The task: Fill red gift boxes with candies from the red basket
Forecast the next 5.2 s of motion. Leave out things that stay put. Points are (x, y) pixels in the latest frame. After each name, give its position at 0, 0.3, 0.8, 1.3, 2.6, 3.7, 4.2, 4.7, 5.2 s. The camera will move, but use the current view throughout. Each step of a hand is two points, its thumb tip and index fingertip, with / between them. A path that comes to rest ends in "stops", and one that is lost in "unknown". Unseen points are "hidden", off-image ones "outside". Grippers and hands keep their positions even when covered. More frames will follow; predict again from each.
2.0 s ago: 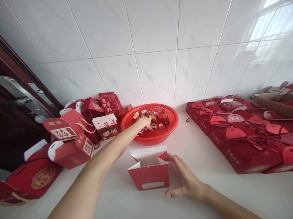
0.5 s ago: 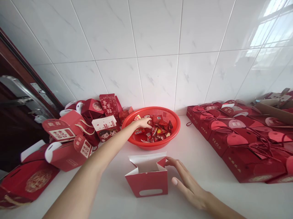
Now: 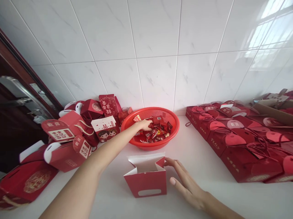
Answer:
red snack packet with cartoon print: hidden hidden (151, 122) (150, 119) (158, 112) (167, 113) stops
left hand: (152, 131)/(152, 125) (152, 130)/(146, 127) (148, 119)/(150, 116) (154, 114)/(152, 110) unknown
right hand: (171, 177)/(163, 159) (171, 179)/(163, 160) (171, 176)/(164, 160) (167, 124)/(167, 121) (158, 113)/(160, 112) (168, 108)/(170, 111) stops

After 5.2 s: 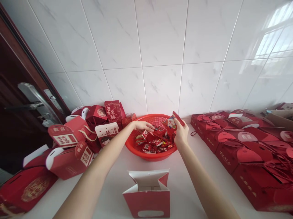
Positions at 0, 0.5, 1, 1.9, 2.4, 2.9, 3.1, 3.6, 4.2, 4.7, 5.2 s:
small dark red and silver candy: hidden hidden hidden hidden hidden hidden hidden (149, 126) (154, 122) (156, 122) (161, 120)
left hand: (152, 133)/(154, 130) (145, 127)/(150, 125) (155, 125)/(154, 125) (155, 123)/(150, 125) (159, 121)/(155, 120) (146, 142)/(148, 141) (157, 129)/(156, 129) (155, 122)/(151, 124) (153, 118)/(151, 120) (155, 117)/(154, 118) (159, 122)/(157, 122)
right hand: (174, 117)/(176, 119) (174, 117)/(176, 119) (174, 117)/(175, 119) (173, 117)/(175, 121) (177, 116)/(179, 121) (176, 117)/(179, 122) (176, 117)/(178, 121) (175, 117)/(177, 122) (174, 118)/(176, 121) (170, 122)/(173, 121) (169, 119)/(171, 120)

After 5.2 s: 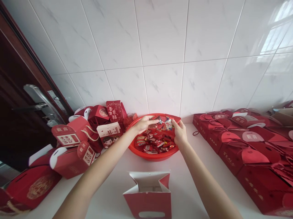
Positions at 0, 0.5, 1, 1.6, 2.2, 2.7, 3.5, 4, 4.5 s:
red snack packet with cartoon print: (169, 123) (171, 122) (174, 120) (175, 120) (176, 120) (176, 120) (176, 121) (175, 120) (172, 119)
small dark red and silver candy: (163, 120) (165, 121) (169, 120) (170, 120) (171, 120) (171, 119) (171, 119) (170, 119) (168, 119)
left hand: (160, 122)/(158, 121) (165, 124)/(165, 119) (151, 152)/(153, 149) (154, 152)/(159, 143) (159, 136)/(160, 133) (155, 130)/(157, 124) (159, 145)/(164, 144) (158, 145)/(163, 143) (160, 134)/(153, 133)
right hand: (171, 118)/(172, 120) (164, 122)/(169, 120) (166, 121)/(172, 120) (167, 120)/(173, 120) (169, 119)/(175, 119) (169, 120)/(175, 119) (169, 119)/(175, 119) (168, 119)/(174, 119) (165, 120)/(171, 119)

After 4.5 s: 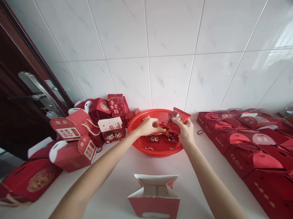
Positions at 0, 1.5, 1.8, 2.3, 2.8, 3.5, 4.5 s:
red gift box with oval window: (155, 200) (155, 200) (155, 200) (162, 190) (160, 192) (167, 189) (162, 175)
red snack packet with cartoon print: (179, 117) (192, 137) (188, 138) (182, 147) (167, 160) (203, 151) (159, 164)
small dark red and silver candy: (174, 117) (171, 144) (169, 148) (165, 155) hidden hidden hidden
small bright red wrapped candy: (157, 125) (162, 191) hidden hidden hidden hidden hidden
left hand: (164, 132)/(157, 130) (159, 192)/(159, 188) (152, 178)/(156, 174) (150, 178)/(158, 160) (150, 181)/(157, 160) (147, 194)/(171, 182) (152, 173)/(161, 150)
right hand: (172, 117)/(178, 117) (177, 160)/(184, 130) (175, 165)/(181, 133) (171, 164)/(173, 145) (165, 175)/(159, 152) (213, 160)/(211, 133) (167, 167)/(159, 158)

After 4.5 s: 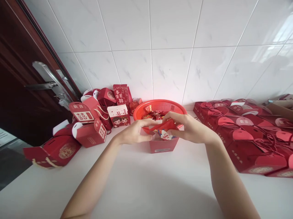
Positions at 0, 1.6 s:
red gift box with oval window: (163, 141) (168, 145)
left hand: (156, 138)/(162, 124) (155, 132)/(166, 123)
right hand: (167, 131)/(162, 126) (157, 157)/(161, 144)

